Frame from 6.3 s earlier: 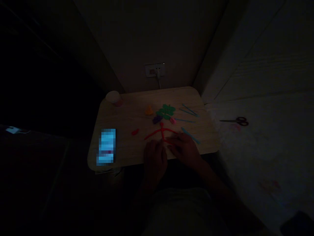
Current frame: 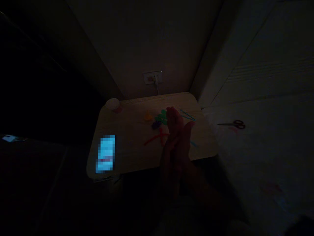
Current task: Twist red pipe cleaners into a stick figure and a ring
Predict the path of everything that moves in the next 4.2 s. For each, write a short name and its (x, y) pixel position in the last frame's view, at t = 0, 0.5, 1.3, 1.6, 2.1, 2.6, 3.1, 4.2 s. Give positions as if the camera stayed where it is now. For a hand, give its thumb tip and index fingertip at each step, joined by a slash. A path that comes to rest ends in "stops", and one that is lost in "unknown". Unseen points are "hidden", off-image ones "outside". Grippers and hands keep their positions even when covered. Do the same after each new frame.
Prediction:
red clay piece: hidden (160, 140) (152, 148) (151, 144) hidden hidden hidden (155, 153)
right hand: (191, 123)/(172, 105) (175, 126)/(168, 131) (156, 158)/(160, 158) (175, 141)/(175, 146) (175, 141)/(175, 146) (168, 143)/(164, 142) (167, 147)/(162, 147) (171, 124)/(174, 126)

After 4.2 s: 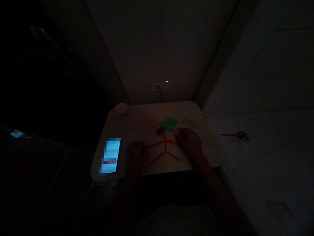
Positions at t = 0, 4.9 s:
left hand: (147, 148)/(147, 148) (165, 142)/(167, 134)
right hand: (175, 131)/(177, 133) (157, 152)/(164, 125)

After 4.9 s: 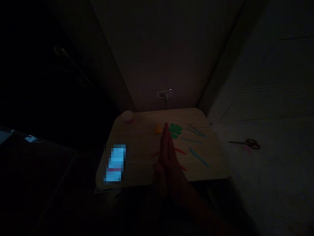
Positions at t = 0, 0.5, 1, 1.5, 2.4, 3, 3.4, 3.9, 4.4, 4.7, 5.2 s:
pink clay piece: hidden (179, 150) (174, 151) (169, 152) (170, 153) (170, 155) (171, 152) (172, 149) (171, 147) stops
left hand: (170, 150)/(172, 142) (158, 149)/(169, 146) (139, 140)/(148, 157) (148, 141)/(153, 148) (170, 151)/(165, 149) (162, 157)/(165, 153) (170, 156)/(166, 151) (165, 151)/(165, 149) (163, 151)/(166, 148) (162, 151)/(166, 149) (166, 153)/(167, 152)
right hand: (163, 161)/(170, 133) (189, 129)/(186, 117) (162, 164)/(163, 170) (177, 154)/(174, 155) (176, 153)/(174, 155) (180, 153)/(176, 154) (175, 153)/(173, 153) (180, 148)/(175, 147) (177, 146)/(173, 144) (177, 144)/(172, 143) (174, 147)/(175, 146)

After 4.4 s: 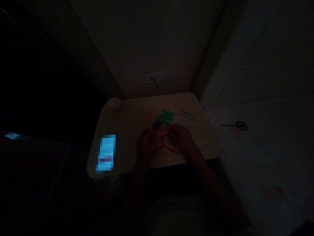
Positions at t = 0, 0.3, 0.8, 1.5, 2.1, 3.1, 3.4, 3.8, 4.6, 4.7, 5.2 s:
pink clay piece: (163, 134) (162, 133) (163, 133) (165, 138) (163, 140) (163, 142) (162, 138) (160, 139) (160, 141) (161, 139) (158, 139)
left hand: (154, 138)/(157, 136) (154, 138)/(158, 136) (157, 140)/(159, 139) (167, 138)/(164, 137) (161, 137)/(161, 138) (165, 139)/(165, 141) (163, 135)/(160, 141) (161, 135)/(160, 139) (156, 134)/(161, 143) (158, 135)/(162, 141) (157, 136)/(158, 135)
right hand: (169, 132)/(165, 131) (169, 131)/(164, 130) (166, 134)/(166, 132) (165, 137)/(165, 135) (167, 138)/(162, 137) (165, 139)/(160, 138) (162, 144)/(164, 141) (161, 143)/(163, 142) (161, 144)/(162, 144) (162, 141)/(164, 142) (161, 142)/(164, 142)

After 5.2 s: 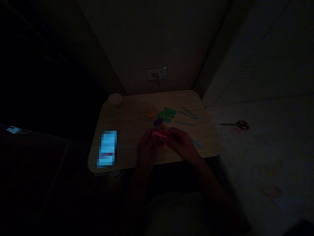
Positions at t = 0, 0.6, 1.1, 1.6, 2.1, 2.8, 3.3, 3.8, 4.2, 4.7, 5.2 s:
pink clay piece: (159, 136) (163, 136) (161, 139) (159, 137) (161, 128) (162, 129) (167, 126) (165, 127) (162, 128) (163, 129) (165, 133)
left hand: (158, 132)/(159, 132) (163, 133)/(161, 132) (161, 135)/(157, 130) (158, 133)/(161, 134) (159, 124)/(158, 123) (160, 126)/(159, 132) (164, 130)/(164, 127) (164, 130)/(158, 126) (159, 129)/(158, 129) (160, 131)/(157, 129) (161, 133)/(160, 135)
right hand: (163, 139)/(165, 139) (168, 130)/(167, 137) (163, 133)/(166, 138) (162, 133)/(162, 135) (164, 124)/(163, 126) (163, 125)/(164, 129) (171, 122)/(172, 123) (168, 124)/(165, 126) (165, 127)/(162, 127) (166, 128)/(165, 128) (162, 133)/(163, 134)

